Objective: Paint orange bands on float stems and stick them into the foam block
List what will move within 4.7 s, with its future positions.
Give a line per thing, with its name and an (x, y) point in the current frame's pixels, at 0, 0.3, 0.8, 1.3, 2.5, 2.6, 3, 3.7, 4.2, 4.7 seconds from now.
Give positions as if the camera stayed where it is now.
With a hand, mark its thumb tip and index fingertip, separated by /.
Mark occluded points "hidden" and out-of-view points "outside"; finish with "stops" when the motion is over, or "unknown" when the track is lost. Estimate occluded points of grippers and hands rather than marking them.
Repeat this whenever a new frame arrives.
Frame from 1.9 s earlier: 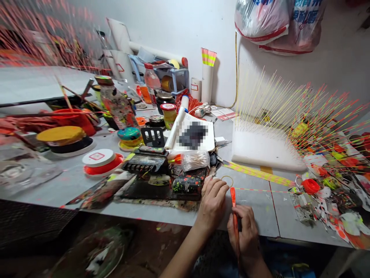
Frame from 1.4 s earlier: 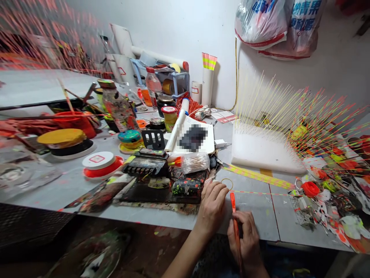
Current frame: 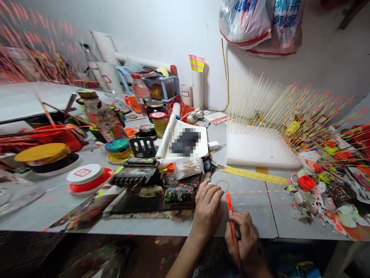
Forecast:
orange paintbrush: (234, 231) (232, 229) (233, 228) (235, 228) hidden hidden hidden (296, 225) (337, 223) (330, 184)
thin banded float stem: (246, 192) (245, 192) (244, 193) (244, 192) (269, 108) (269, 108) (269, 109) hidden hidden hidden
left hand: (218, 196)/(225, 194) (217, 197)/(225, 193) (217, 197)/(225, 193) (218, 196)/(225, 194) (271, 139)/(271, 140) (271, 139)/(271, 140) (270, 140)/(269, 140) (270, 153)/(271, 154) (242, 171)/(242, 172) (243, 169)/(242, 172)

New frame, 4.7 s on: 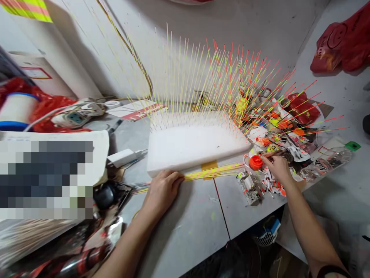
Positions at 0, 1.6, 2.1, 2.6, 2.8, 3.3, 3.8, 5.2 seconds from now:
orange paintbrush: (275, 160) hidden hidden (302, 196) (300, 205) (278, 210) (271, 212) (271, 211)
thin banded float stem: hidden (219, 220) (218, 219) (202, 208) (213, 200) (214, 200) (211, 197) (212, 197)
left hand: (183, 177)/(185, 180) (191, 228)/(202, 223) (189, 230)/(199, 227) (176, 223)/(184, 220) (189, 212)/(194, 211) (191, 211)/(197, 209) (188, 210)/(193, 206) (190, 210)/(193, 207)

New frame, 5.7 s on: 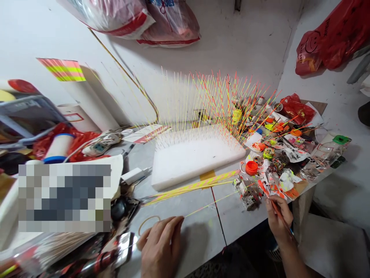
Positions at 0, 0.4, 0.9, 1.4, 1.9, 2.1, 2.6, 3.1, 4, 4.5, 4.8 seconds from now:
orange paintbrush: (277, 212) (272, 163) (268, 163) (268, 162) (269, 162) (270, 164) (269, 176) (288, 213) (254, 222) stops
left hand: (179, 223)/(182, 220) (171, 230)/(175, 225) (170, 230)/(176, 225) (172, 228)/(177, 224) stops
right hand: (268, 201)/(269, 200) (259, 162)/(258, 166) (256, 163)/(255, 166) (258, 163)/(257, 165) (256, 163)/(256, 165) (260, 166)/(259, 170) (264, 179)/(255, 180) (275, 203)/(277, 201) (251, 212)/(247, 212) stops

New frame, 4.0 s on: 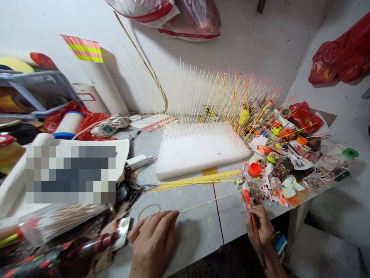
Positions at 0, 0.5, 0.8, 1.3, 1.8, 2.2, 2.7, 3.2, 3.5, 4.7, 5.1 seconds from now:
orange paintbrush: (254, 224) (254, 224) (253, 224) (254, 224) (248, 230) (246, 229) (247, 229) (238, 235) (236, 233) (227, 240) (226, 240)
right hand: (251, 214)/(248, 214) (250, 214)/(248, 213) (250, 214)/(247, 214) (250, 212)/(249, 211) (244, 220)/(241, 221) (241, 218)/(239, 218) (242, 215)/(239, 216) (234, 226)/(230, 227) (232, 223)/(229, 224) (224, 227)/(220, 229) (222, 226)/(219, 226)

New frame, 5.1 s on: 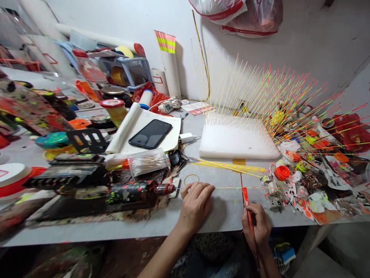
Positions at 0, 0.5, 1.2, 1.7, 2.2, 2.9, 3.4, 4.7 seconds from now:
orange paintbrush: (250, 222) (244, 225) (241, 224) (232, 226) (230, 224) (226, 232) (220, 229) (209, 230)
thin banded float stem: (232, 188) (232, 188) (232, 188) (232, 189) (233, 190) (228, 189) (226, 190) (223, 190)
left hand: (210, 189)/(215, 190) (210, 190)/(215, 190) (209, 191)/(215, 190) (208, 191)/(215, 191) (208, 191)/(215, 192) (199, 191)/(207, 191) (197, 192)/(204, 191) (192, 193)/(201, 192)
right hand: (248, 210)/(246, 209) (241, 217)/(238, 218) (239, 212)/(236, 210) (230, 219)/(226, 219) (228, 213)/(224, 212) (223, 222)/(220, 223) (218, 219)/(214, 219) (208, 220)/(203, 219)

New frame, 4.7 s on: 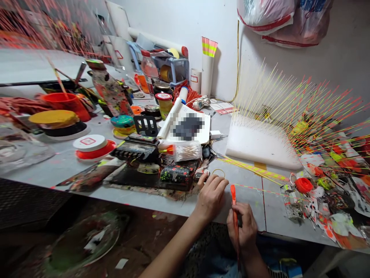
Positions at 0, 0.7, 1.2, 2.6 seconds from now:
orange paintbrush: (236, 221) (235, 221) (226, 221) (251, 242)
thin banded float stem: (250, 188) (250, 188) (242, 187) (267, 162)
left hand: (222, 184)/(229, 186) (221, 185)/(229, 185) (212, 183)/(220, 182) (233, 173)/(234, 172)
right hand: (234, 212)/(231, 209) (233, 211)/(230, 208) (224, 213)/(220, 210) (250, 238)/(248, 243)

